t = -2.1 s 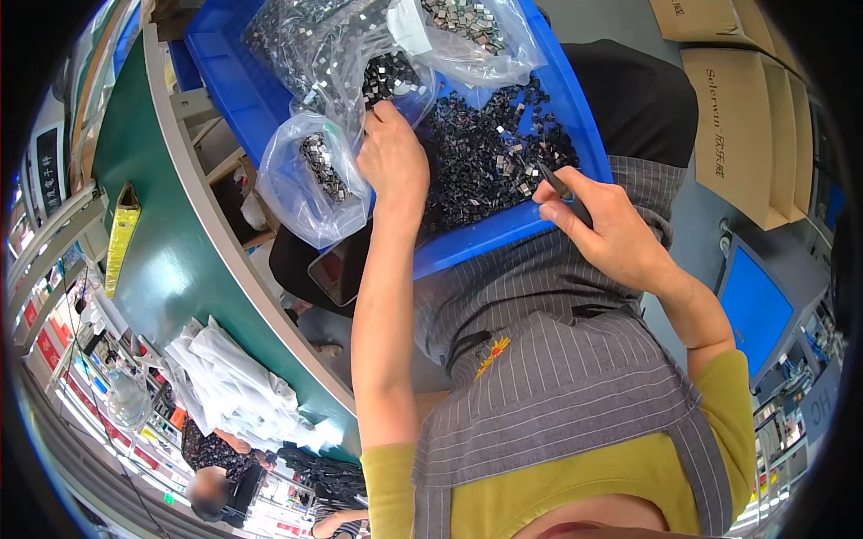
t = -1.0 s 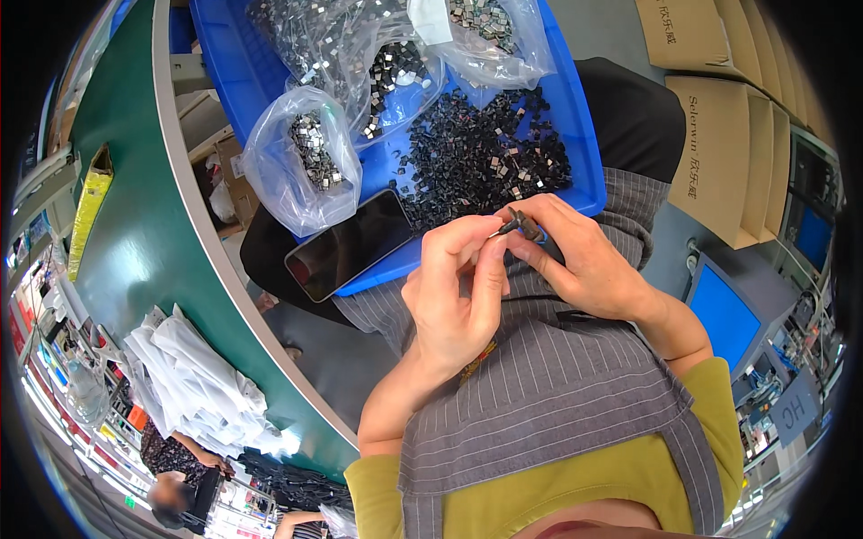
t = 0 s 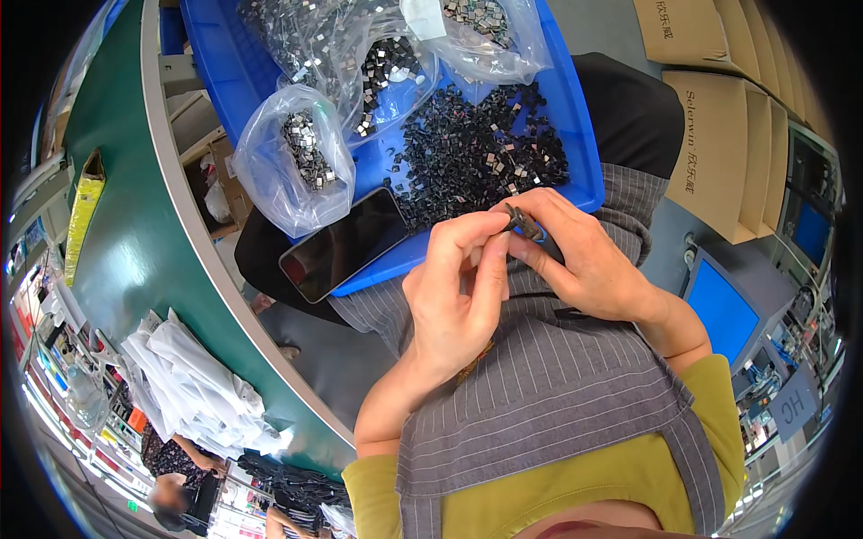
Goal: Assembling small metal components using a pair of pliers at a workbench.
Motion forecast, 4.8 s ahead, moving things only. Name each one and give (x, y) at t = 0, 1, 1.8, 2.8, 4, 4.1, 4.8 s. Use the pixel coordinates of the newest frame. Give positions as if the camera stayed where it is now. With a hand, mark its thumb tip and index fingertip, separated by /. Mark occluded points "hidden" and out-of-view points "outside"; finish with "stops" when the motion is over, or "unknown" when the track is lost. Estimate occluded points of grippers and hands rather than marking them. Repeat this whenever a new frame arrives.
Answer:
black and blue cutting pliers: (535, 234) (528, 229) (534, 233) (522, 253) (528, 257) stops
small square metal component: (506, 230) hidden (510, 218) (485, 241) (493, 242) stops
right hand: (515, 244)/(506, 207) (517, 250)/(509, 211) (516, 244)/(519, 223) (509, 271)/(510, 252) (515, 285)/(516, 265) (515, 283)/(515, 264) (515, 280)/(511, 253)

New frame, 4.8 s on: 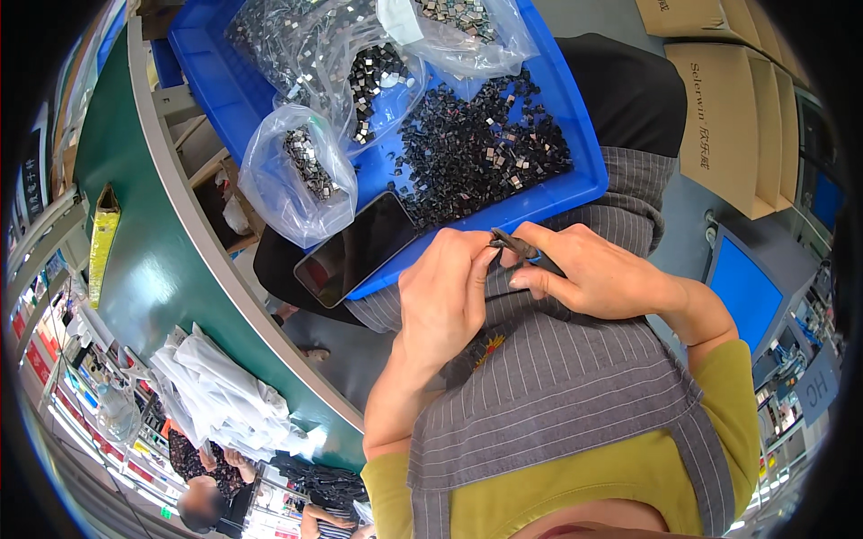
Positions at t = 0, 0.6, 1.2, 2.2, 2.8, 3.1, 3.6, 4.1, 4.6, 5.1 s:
black and blue cutting pliers: (530, 253) (531, 246) (527, 233) (531, 231) (530, 237) (533, 239) (540, 237) (538, 235) (534, 244) (533, 240)
left hand: (487, 242)/(485, 233) (472, 227)/(501, 201) (483, 252)/(484, 205) (461, 244)/(479, 211) (470, 252)/(479, 216) (482, 256)/(472, 213) (490, 258)/(483, 214) stops
right hand: (516, 275)/(513, 248) (525, 266)/(506, 231) (528, 253)/(515, 220) (544, 217)/(520, 180) (534, 241)/(513, 204) (537, 254)/(513, 216) (567, 225)/(528, 183) (565, 225)/(529, 184) (562, 238)/(546, 225) (557, 242)/(542, 213)

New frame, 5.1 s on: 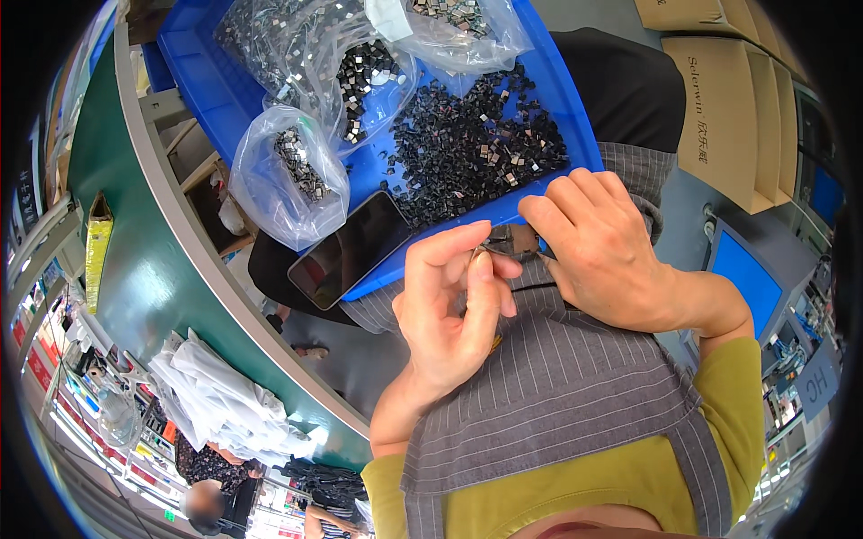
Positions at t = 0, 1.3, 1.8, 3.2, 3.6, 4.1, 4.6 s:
right hand: (554, 240)/(537, 212) (548, 238)/(547, 224) (555, 244)/(545, 221) (563, 243)/(543, 214) (556, 253)/(541, 228) (534, 288)/(532, 260) (550, 235)/(544, 220)

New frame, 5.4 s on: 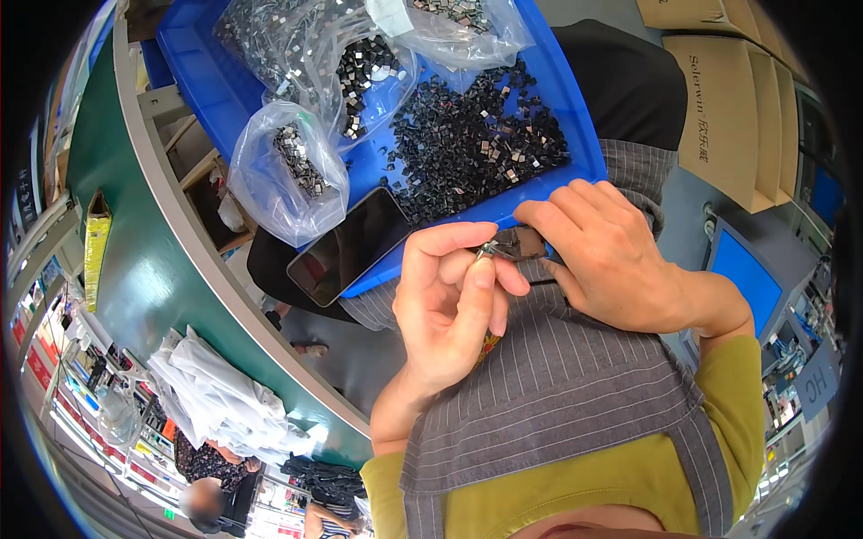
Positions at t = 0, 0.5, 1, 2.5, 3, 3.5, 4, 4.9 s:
black and blue cutting pliers: (534, 243) (531, 253) (537, 268) (539, 251) (533, 258) (534, 255) (534, 251) (526, 235)
left hand: (482, 260)/(479, 222) (480, 260)/(479, 222) (485, 261)/(453, 169) (487, 244)/(492, 246) (485, 245)/(489, 243) (487, 245)/(491, 243) (487, 255)/(487, 250) (471, 227)/(466, 208)
right hand: (553, 251)/(532, 220) (549, 259)/(525, 232) (528, 299)/(517, 279) (531, 278)/(531, 254) (522, 287)/(517, 262) (527, 286)/(517, 251) (530, 279)/(524, 247) (518, 248)/(522, 224)

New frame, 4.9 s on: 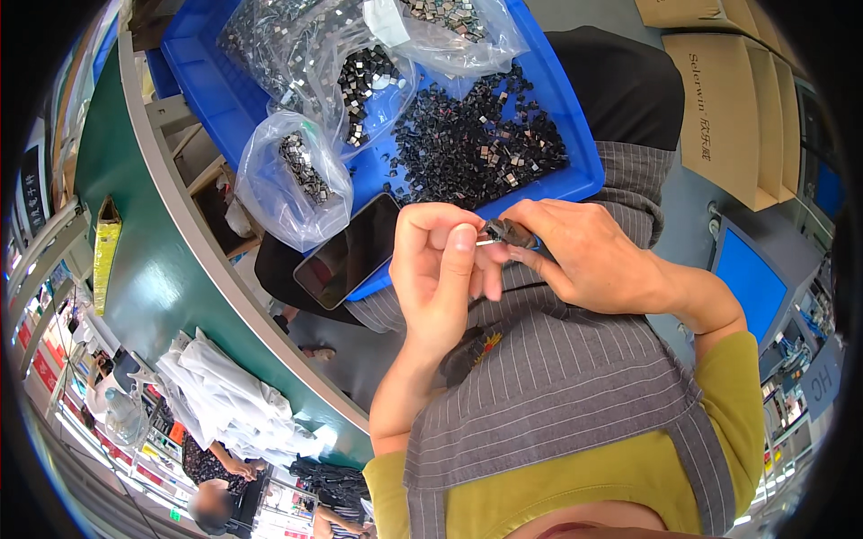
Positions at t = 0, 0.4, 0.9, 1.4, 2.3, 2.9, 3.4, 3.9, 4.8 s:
black and blue cutting pliers: (523, 239) (534, 232) (537, 246) (530, 210) (536, 220) (507, 220) (509, 223) (511, 215) (516, 220)
small square metal component: (484, 241) (497, 240) (502, 235) (482, 181) hidden hidden hidden hidden hidden
small square metal component: hidden hidden hidden hidden hidden (461, 220) (478, 227) (482, 219) (481, 209)
left hand: (468, 231)/(463, 213) (477, 235)/(470, 202) (483, 231)/(480, 195) (471, 179)/(475, 164) (371, 90)/(354, 92) (453, 231)/(441, 216) (474, 236)/(465, 210) (477, 232)/(472, 205) (472, 219)/(482, 186)
right hand: (515, 252)/(518, 228) (518, 249)/(518, 222) (525, 277)/(510, 239) (510, 231)/(502, 223) (508, 241)/(512, 230) (508, 232)/(499, 200) (494, 243)/(485, 205) (496, 238)/(490, 200) (499, 235)/(506, 213)

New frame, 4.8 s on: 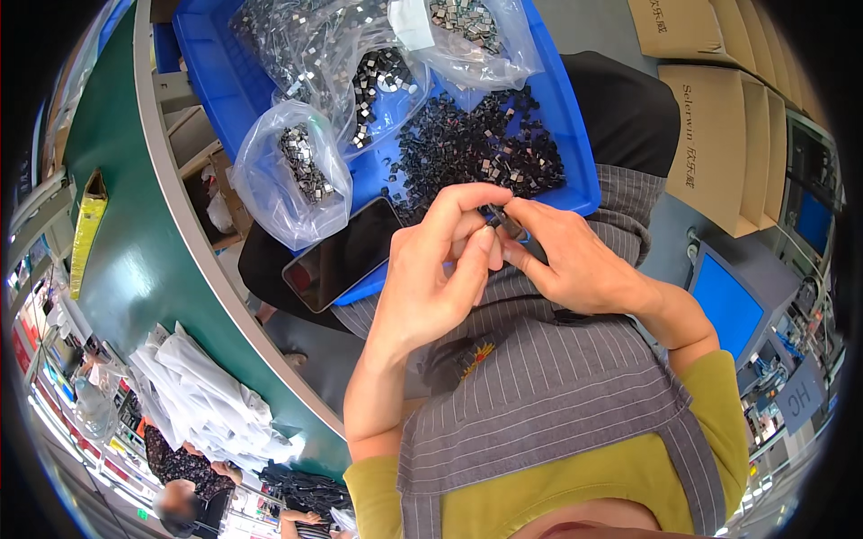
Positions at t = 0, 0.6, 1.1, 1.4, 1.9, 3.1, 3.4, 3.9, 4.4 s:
black and blue cutting pliers: (518, 233) (516, 248) (520, 276) (519, 264) (520, 273) (534, 279) (537, 275) stops
small square metal component: (489, 220) (483, 233) (480, 267) (479, 258) (482, 259) (497, 274) (502, 273) (502, 269) (505, 265)
left hand: (480, 229)/(492, 198) (481, 239)/(492, 213) (465, 264)/(458, 249) (466, 256)/(456, 242) (473, 261)/(463, 248) (484, 274)/(487, 264) (487, 271)/(490, 266) (490, 267)/(485, 264) (497, 265)/(490, 262)
right hand: (501, 247)/(508, 226) (504, 270)/(510, 258) (508, 297)/(504, 270) (507, 288)/(509, 262) (510, 296)/(510, 270) (524, 308)/(519, 275) (528, 310)/(530, 273) (525, 305)/(523, 269) (529, 299)/(520, 268)

